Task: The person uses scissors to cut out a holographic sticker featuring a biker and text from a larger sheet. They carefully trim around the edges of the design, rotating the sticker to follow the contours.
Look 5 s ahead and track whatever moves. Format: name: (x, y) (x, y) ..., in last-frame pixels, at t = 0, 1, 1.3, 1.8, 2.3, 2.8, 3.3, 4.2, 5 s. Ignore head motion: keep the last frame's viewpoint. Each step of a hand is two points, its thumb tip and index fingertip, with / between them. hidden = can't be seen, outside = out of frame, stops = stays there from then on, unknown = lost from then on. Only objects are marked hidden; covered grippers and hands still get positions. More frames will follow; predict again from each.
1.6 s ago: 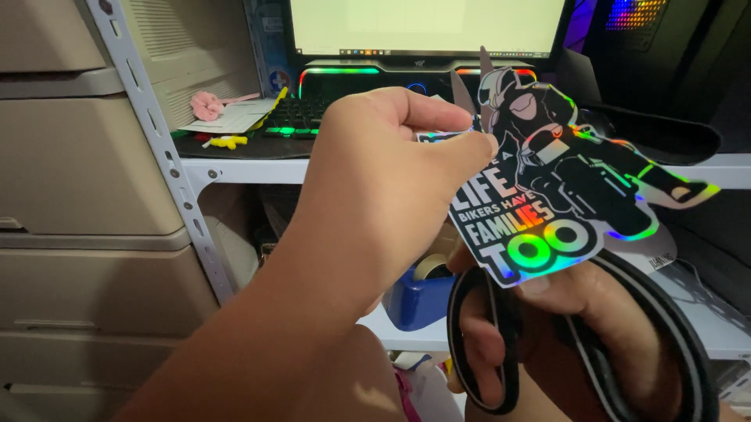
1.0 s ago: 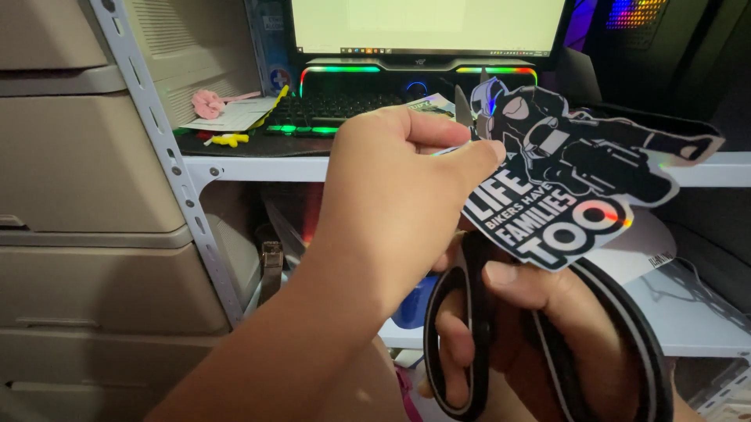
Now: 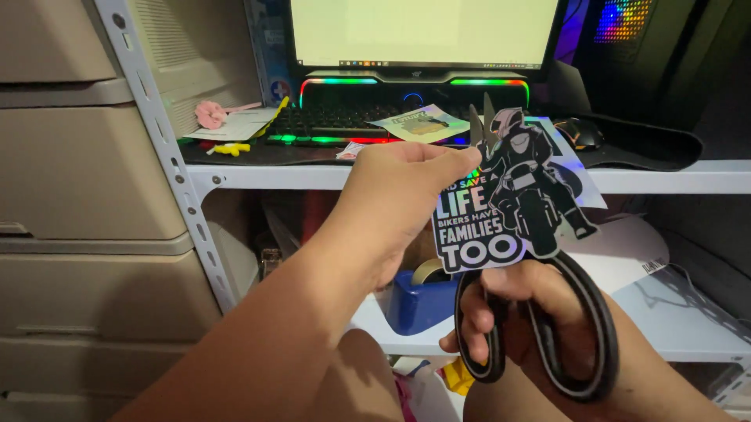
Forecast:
holographic biker sticker: (510, 197) (523, 194) (516, 196) (529, 208) (514, 209) (521, 211) (532, 211) (460, 167) (477, 217)
black and white scissors: (507, 252) (505, 253) (499, 257) (501, 257) (501, 264) (490, 262) (491, 265) (562, 165) (557, 168)
left hand: (477, 150)/(474, 168) (477, 154)/(457, 171) (475, 159)/(470, 170) (481, 162)/(485, 154) (480, 154)/(481, 153) (472, 160)/(474, 159) (471, 160)/(477, 148) (457, 121)/(454, 133) (458, 209)/(477, 216)
right hand: (491, 275)/(487, 332) (491, 299)/(458, 289) (494, 306)/(460, 302) (486, 300)/(446, 294) (496, 308)/(443, 294) (464, 306)/(436, 311) (465, 299)/(437, 332) (516, 208)/(507, 168) (512, 192)/(516, 169)

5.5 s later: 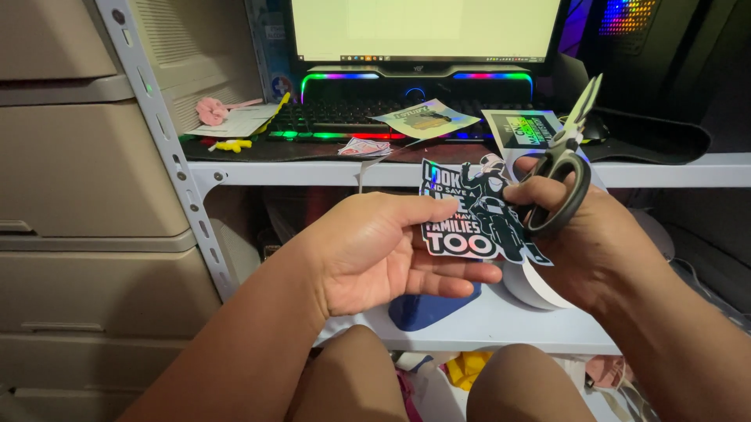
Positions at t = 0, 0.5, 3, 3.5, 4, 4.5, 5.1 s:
holographic biker sticker: (478, 211) (489, 219) (467, 221) (467, 221) (471, 227) (474, 232) (483, 223)
black and white scissors: (560, 161) (562, 160) hidden hidden hidden (588, 175) (591, 169)
left hand: (460, 205)/(482, 226) (467, 218)/(499, 247) (502, 118)/(495, 143) (498, 126)/(491, 146) (503, 121)/(515, 144) (445, 103)/(459, 159) (433, 168)/(448, 188)

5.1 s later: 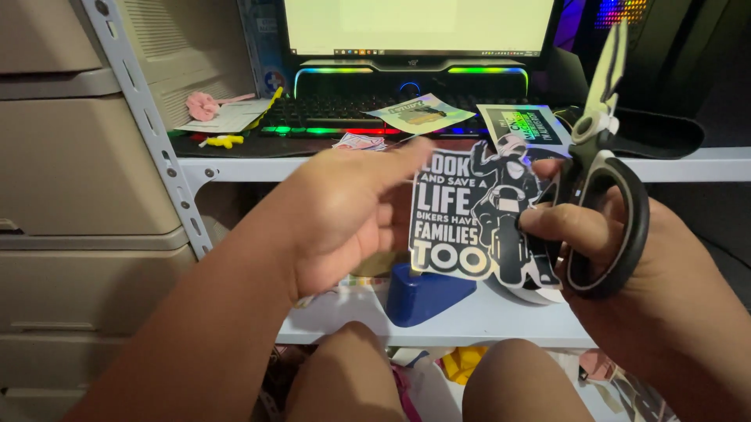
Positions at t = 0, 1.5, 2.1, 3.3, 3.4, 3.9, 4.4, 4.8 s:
holographic biker sticker: (481, 213) (430, 60) (514, 124) (479, 36) (476, 36) (465, 38) (455, 31) (474, 29)
black and white scissors: (589, 158) (536, 205) (642, 125) (506, 196) (501, 197) (493, 194) (493, 192) (512, 209)
left hand: (432, 158)/(446, 178) (439, 100)/(417, 106) (493, 175)/(389, 64) (467, 99)/(455, 44) (466, 99)/(453, 44) (460, 100)/(441, 45) (458, 97)/(442, 46) (440, 76)/(388, 12)
right hand: (544, 242)/(521, 206) (560, 234)/(479, 223) (561, 199)/(551, 156) (548, 208)/(426, 199) (542, 210)/(429, 211) (533, 203)/(414, 188) (539, 198)/(423, 216) (594, 217)/(447, 243)

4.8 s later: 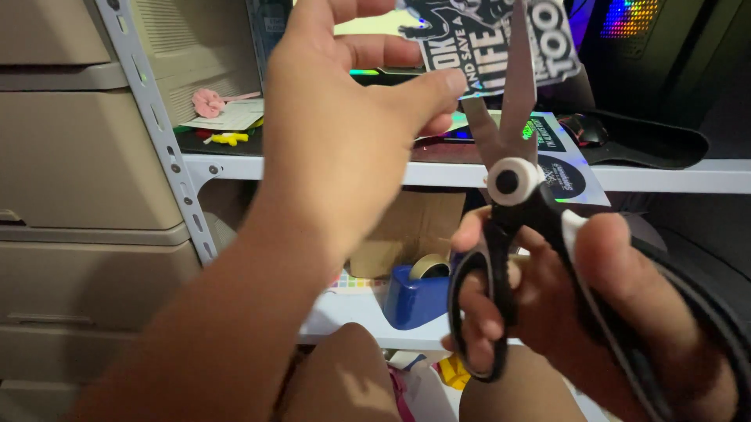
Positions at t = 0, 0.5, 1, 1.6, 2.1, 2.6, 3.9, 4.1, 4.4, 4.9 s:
holographic biker sticker: (487, 33) (546, 75) (565, 77) (555, 96) (558, 105) (544, 88) (549, 41) (564, 36) (579, 38) (603, 44)
black and white scissors: (522, 211) (551, 217) (557, 220) (549, 228) (542, 232) (549, 225) (654, 89) (674, 80) (690, 78) (690, 86)
left hand: (452, 79)/(402, 14) (476, 102)/(486, 53) (488, 102)/(512, 44) (480, 112)/(499, 67) (468, 128)/(492, 68) (475, 101)/(506, 72) (522, 90)/(497, 66) (518, 96)/(507, 62) (531, 99)/(538, 48) (536, 99)/(567, 55)
right hand: (605, 220)/(455, 244) (656, 234)/(488, 262) (676, 235)/(489, 261) (652, 252)/(494, 271) (646, 260)/(493, 277) (657, 251)/(501, 267) (567, 124)/(564, 142) (569, 126)/(559, 111) (578, 127)/(561, 118) (577, 125)/(584, 81)

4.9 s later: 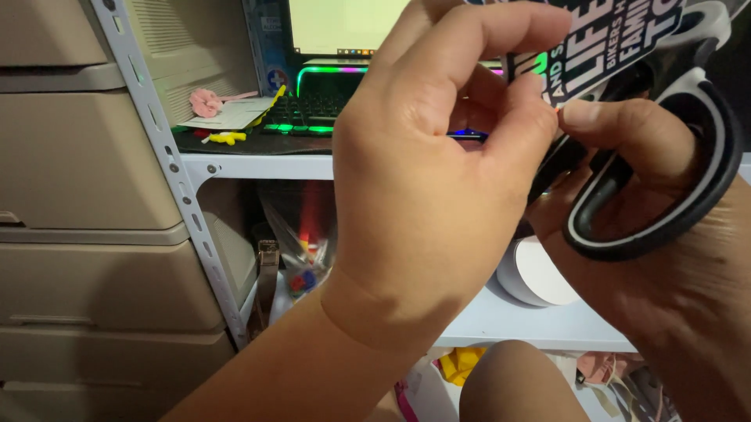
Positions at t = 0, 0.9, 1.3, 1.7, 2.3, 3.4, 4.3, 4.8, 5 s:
holographic biker sticker: (587, 29) (575, 28) (566, 27) (530, 36) (502, 35) (431, 22) (442, 9) (440, 14) (437, 17)
black and white scissors: (675, 70) (663, 70) (657, 63) (663, 56) (636, 82) (547, 192) (543, 180) stops
left hand: (521, 87)/(550, 41) (508, 109)/(558, 53) (515, 120)/(569, 63) (502, 126)/(509, 62) (495, 97)/(482, 44) (454, 30)/outside (463, 20)/outside (458, 23)/(437, 2) (454, 28)/(437, 5)
right hand: (563, 113)/(570, 68) (551, 126)/(596, 126) (550, 128)/(537, 100) (533, 179)/(538, 157) (555, 184)/(536, 139) (545, 251)/(469, 210) (546, 233)/(466, 219) (538, 225)/(462, 220) (536, 229)/(463, 221)

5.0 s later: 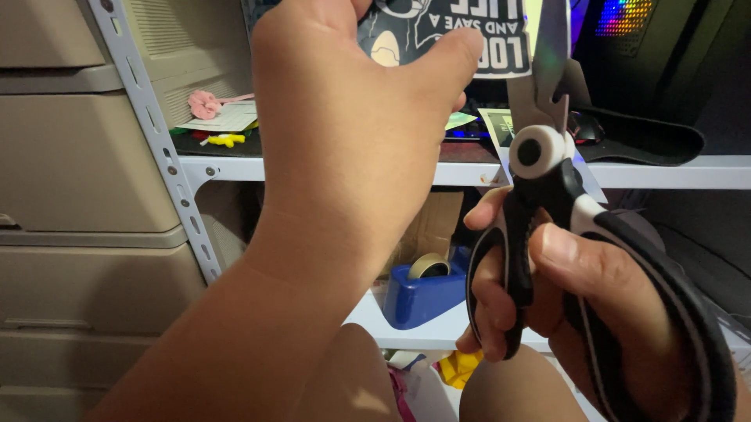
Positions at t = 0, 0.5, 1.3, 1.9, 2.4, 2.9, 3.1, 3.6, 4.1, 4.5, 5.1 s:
holographic biker sticker: (444, 23) (438, 19) (435, 25) (429, 20) (427, 18) (426, 26) (425, 27) (423, 30) (433, 34) (433, 34) (440, 32)
black and white scissors: (543, 188) (542, 189) (536, 196) (531, 192) (526, 191) (523, 197) (521, 196) (528, 192) (527, 197) stops
left hand: (460, 35)/(444, 12) (452, 31)/(424, 42) (453, 37)/(421, 54) (453, 30)/(417, 27) (454, 33)/outside (449, 44)/outside (448, 44)/outside (450, 48)/outside (455, 58)/outside (453, 57)/(414, 1) (458, 60)/outside
right hand: (543, 234)/(467, 226) (545, 243)/(464, 230) (533, 236)/(463, 231) (533, 225)/(462, 236) (524, 222)/(461, 237) (515, 227)/(457, 242) (510, 228)/(458, 242) (529, 227)/(455, 234) (517, 230)/(460, 245) (507, 229)/(456, 247) (524, 225)/(448, 232)

